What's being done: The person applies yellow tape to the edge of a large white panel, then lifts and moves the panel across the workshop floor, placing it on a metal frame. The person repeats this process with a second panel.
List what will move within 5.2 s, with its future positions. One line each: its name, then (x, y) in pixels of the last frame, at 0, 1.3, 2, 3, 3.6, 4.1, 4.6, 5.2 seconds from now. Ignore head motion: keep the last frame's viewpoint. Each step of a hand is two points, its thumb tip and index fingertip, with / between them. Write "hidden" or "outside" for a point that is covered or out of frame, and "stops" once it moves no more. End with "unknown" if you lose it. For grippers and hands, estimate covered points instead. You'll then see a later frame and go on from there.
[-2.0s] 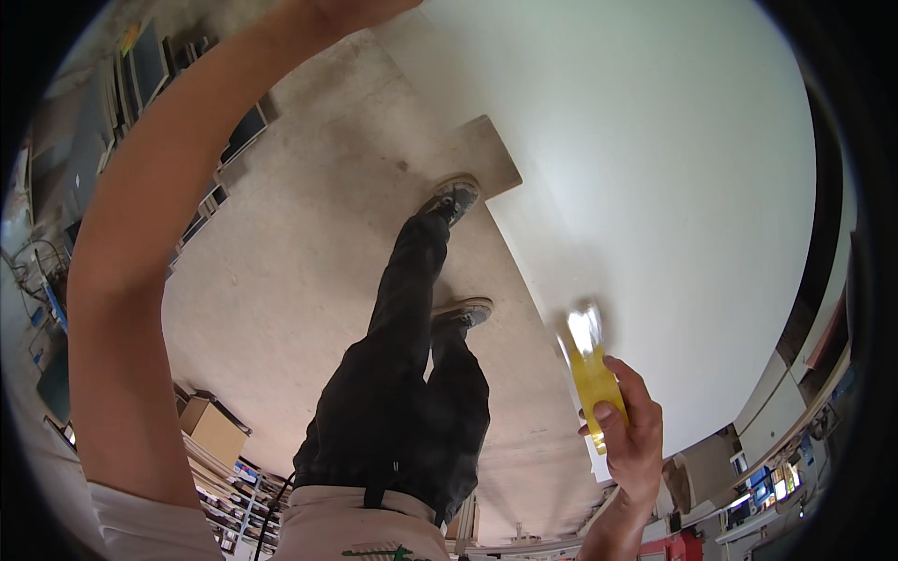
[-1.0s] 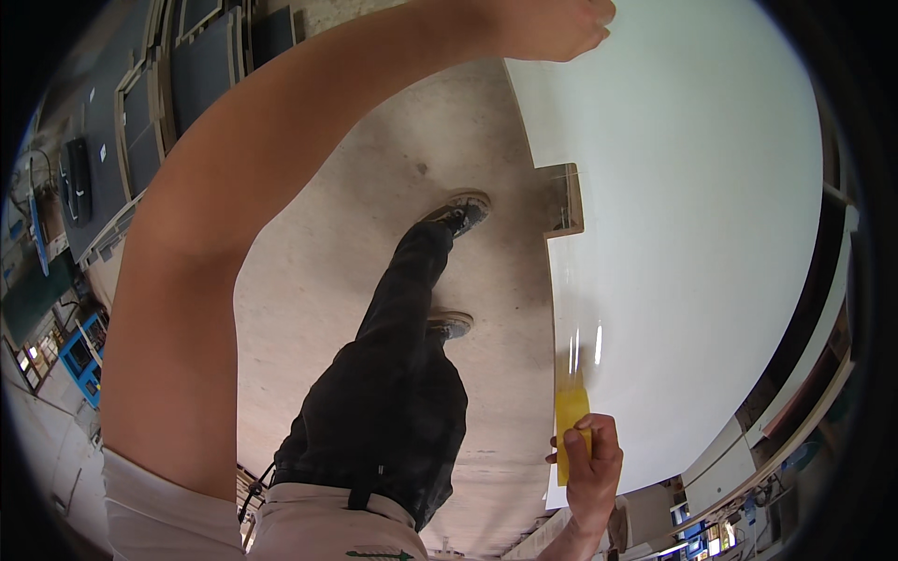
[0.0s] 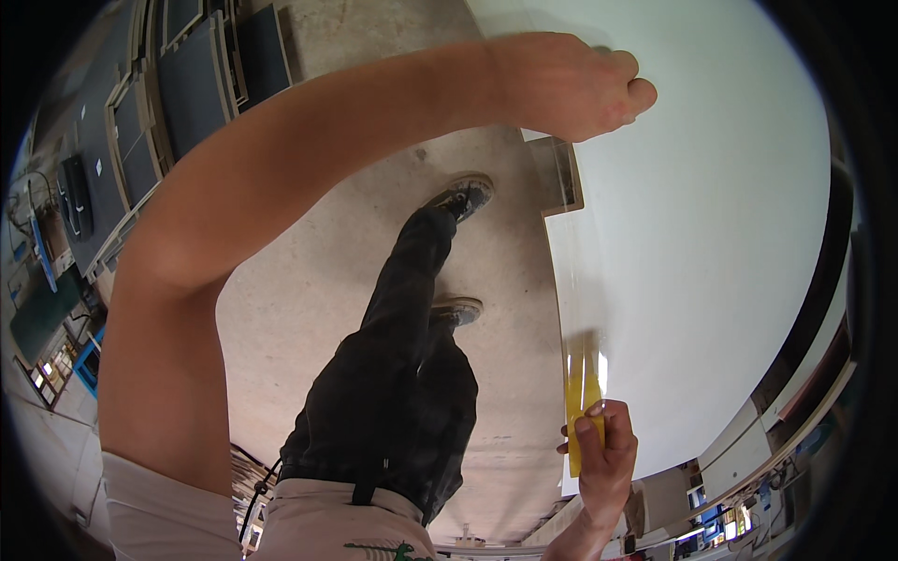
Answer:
yellow tape roll: (584, 418) (586, 421) (587, 418) (585, 414) (586, 405) (582, 398) (598, 394) (552, 433)
left hand: (606, 111)/(598, 94) (612, 155)/(607, 139) (613, 300)/(611, 298) (609, 291)/(606, 289) (601, 281)/(600, 285) (600, 278)/(606, 282) (573, 207)/(585, 205) (541, 316)/(543, 312)
right hand: (586, 417)/(587, 415) (585, 416)/(590, 415) (588, 416)/(592, 412) (589, 412)/(592, 411) (589, 400)/(588, 400) (592, 382)/(588, 380) (577, 395)/(580, 395) (515, 439)/(543, 433)

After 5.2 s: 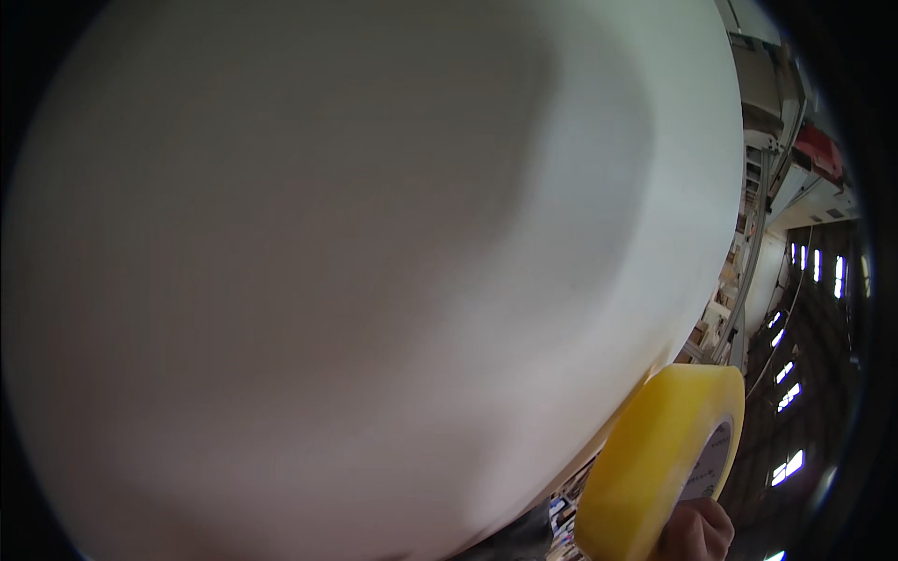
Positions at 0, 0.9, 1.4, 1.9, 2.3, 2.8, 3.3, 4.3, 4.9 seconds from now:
yellow tape roll: (662, 456) (709, 412) (742, 413) (808, 373) hidden hidden hidden hidden hidden
large white notched panel: (379, 238) (379, 238) (379, 238) (379, 238) (379, 238) (379, 238) (379, 238) (430, 3) (815, 347)
left hand: (423, 454)/(420, 434) (401, 465)/(381, 476) (530, 452)/(513, 485) (790, 400)/(786, 380) unknown
right hand: (610, 552)/(634, 527) (684, 459)/(706, 435) (748, 433)/(743, 427) (801, 386)/(802, 381) (843, 382)/(846, 376) unknown

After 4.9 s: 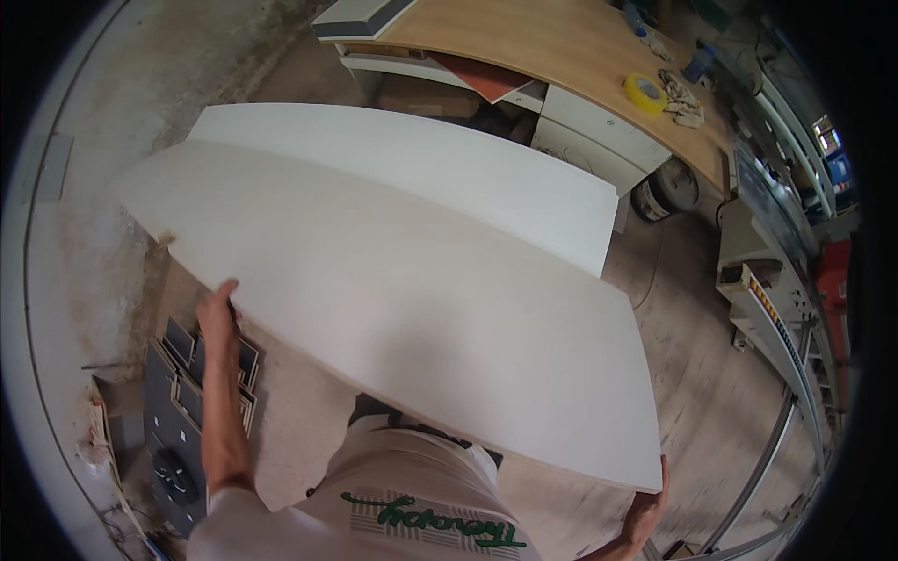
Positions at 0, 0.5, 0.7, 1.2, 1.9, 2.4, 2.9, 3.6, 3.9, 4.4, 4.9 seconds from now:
large white notched panel: (393, 288) (444, 249) (431, 234) (470, 202) (507, 241) (622, 239) (625, 255) (657, 232) (658, 233) (663, 239) (668, 265)
left hand: (231, 276)/(234, 295) (250, 118)/(255, 140) (250, 101)/(259, 129) (350, 239)/(368, 251) (448, 300)/(466, 289) (467, 286)/(475, 295) (497, 260)/(495, 260) (556, 225)/(553, 230) (590, 256)/(586, 261) (522, 220)/(518, 218) (571, 234)/(563, 234)
right hand: (653, 479)/(661, 453) (712, 349)/(704, 327) (715, 349)/(698, 334) (766, 325)/(747, 327) (811, 343)/(797, 346) (789, 399)/(776, 401) (782, 369)/(775, 379) (784, 371)/(777, 378) (757, 398)/(751, 401) (767, 376)/(764, 382) (772, 384)/(769, 390)

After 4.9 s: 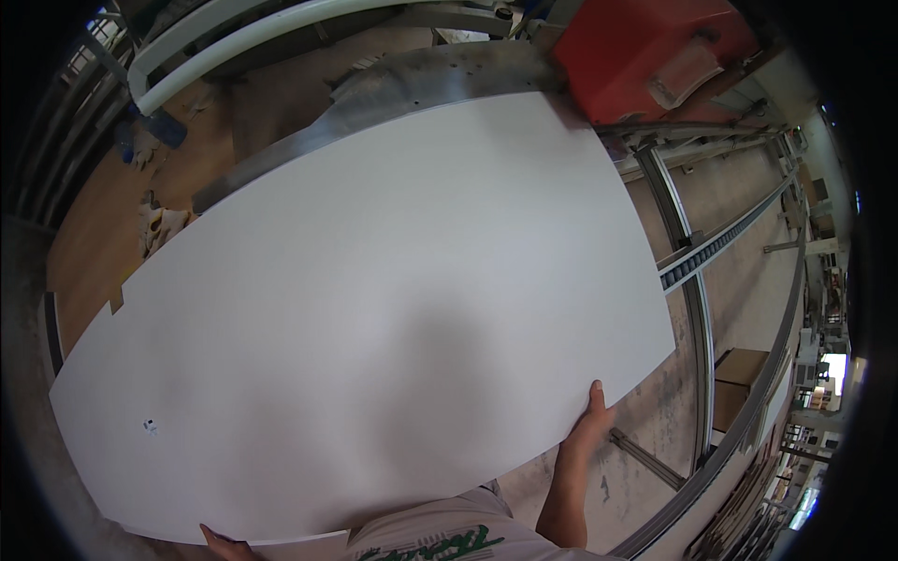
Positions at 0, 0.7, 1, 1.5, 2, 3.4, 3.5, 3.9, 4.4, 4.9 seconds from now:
large white notched panel: (365, 316) (654, 259) (810, 381) outside outside hidden outside (680, 536) (719, 420) (734, 318)
left hand: (202, 520)/(207, 505) (249, 462)/(256, 444) (292, 470)/(294, 451) (278, 489)/(298, 482) (246, 502)/(252, 483) (338, 489)/(365, 486) (369, 480)/(393, 478) (459, 447)/(471, 450) (425, 461)/(431, 470) (457, 466)/(456, 475)
right hand: (595, 383)/(604, 373) (663, 318)/(664, 315) (678, 285)/(675, 286) (610, 335)/(609, 329) (617, 343)/(617, 333) (519, 402)/(533, 390) (549, 384)/(558, 374) (598, 352)/(596, 347) (571, 367)/(573, 357) (636, 322)/(632, 324)

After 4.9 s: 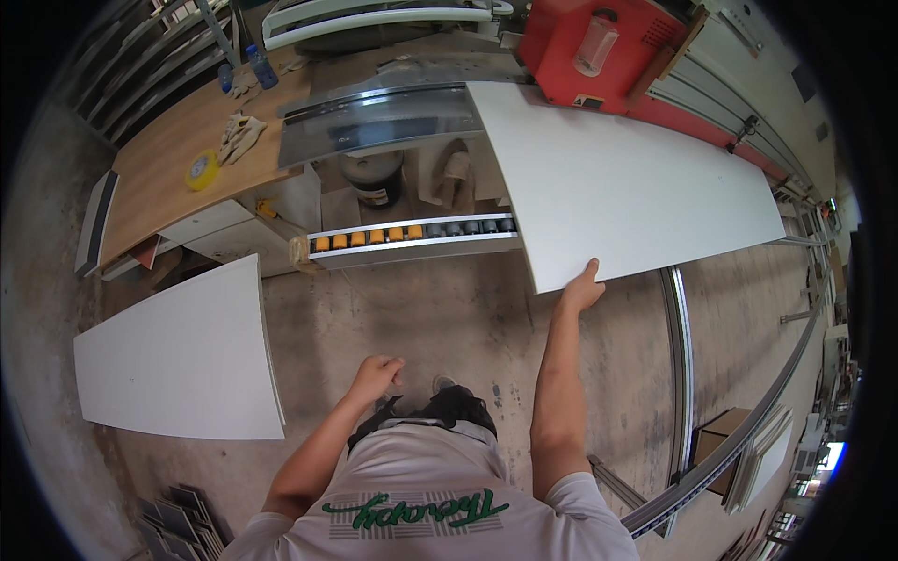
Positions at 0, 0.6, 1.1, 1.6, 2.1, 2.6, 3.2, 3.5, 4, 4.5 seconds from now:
large white notched panel: (638, 189) (679, 190) (791, 204) stops
large white panel: (175, 362) (175, 362) (175, 362) (170, 379) (167, 380) (173, 386) (157, 393) (198, 390) (235, 361) (271, 296)
left hand: (399, 360)/(398, 374) (374, 399)/(374, 413) (276, 447)/(296, 457) (241, 430)/(263, 436) (243, 448)/(260, 452) (187, 450)/(204, 455) (175, 468)/(184, 465) (191, 470)/(201, 470) (179, 445)/(190, 440) (181, 390)/(193, 393)
right hand: (586, 259)/(588, 271) (638, 250)/(627, 261) (421, 342)/(426, 346) (289, 359)/(302, 359) (281, 349)/(295, 351) (288, 336)/(304, 338) (421, 286)/(434, 293) (512, 289)/(512, 298) (570, 328)/(568, 335) (574, 264)/(580, 277)

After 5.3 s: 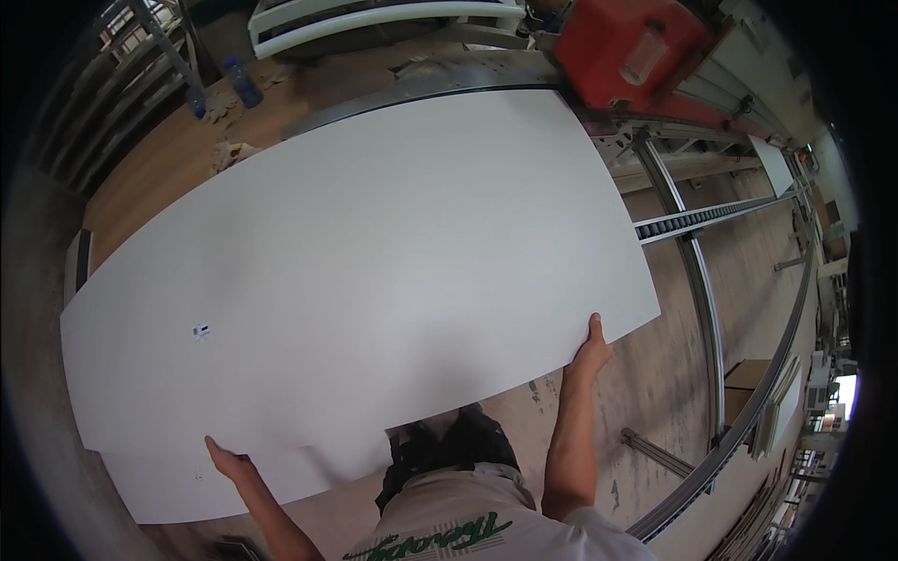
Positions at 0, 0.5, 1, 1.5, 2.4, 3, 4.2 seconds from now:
large white panel: (365, 273) (421, 239) (491, 222) (487, 207) (486, 219) (544, 208) (512, 216)
left hand: (205, 434)/(215, 424) (223, 449)/(230, 439) (274, 437)/(278, 427) (323, 392)/(326, 377) (231, 403)/(244, 394) (321, 370)/(339, 371) (433, 362)/(444, 368)
right hand: (595, 316)/(599, 312) (614, 305)/(614, 305) (664, 271)/(655, 276) (683, 239)/(677, 240) (551, 292)/(566, 305) (640, 255)/(642, 273) (622, 269)/(615, 271)

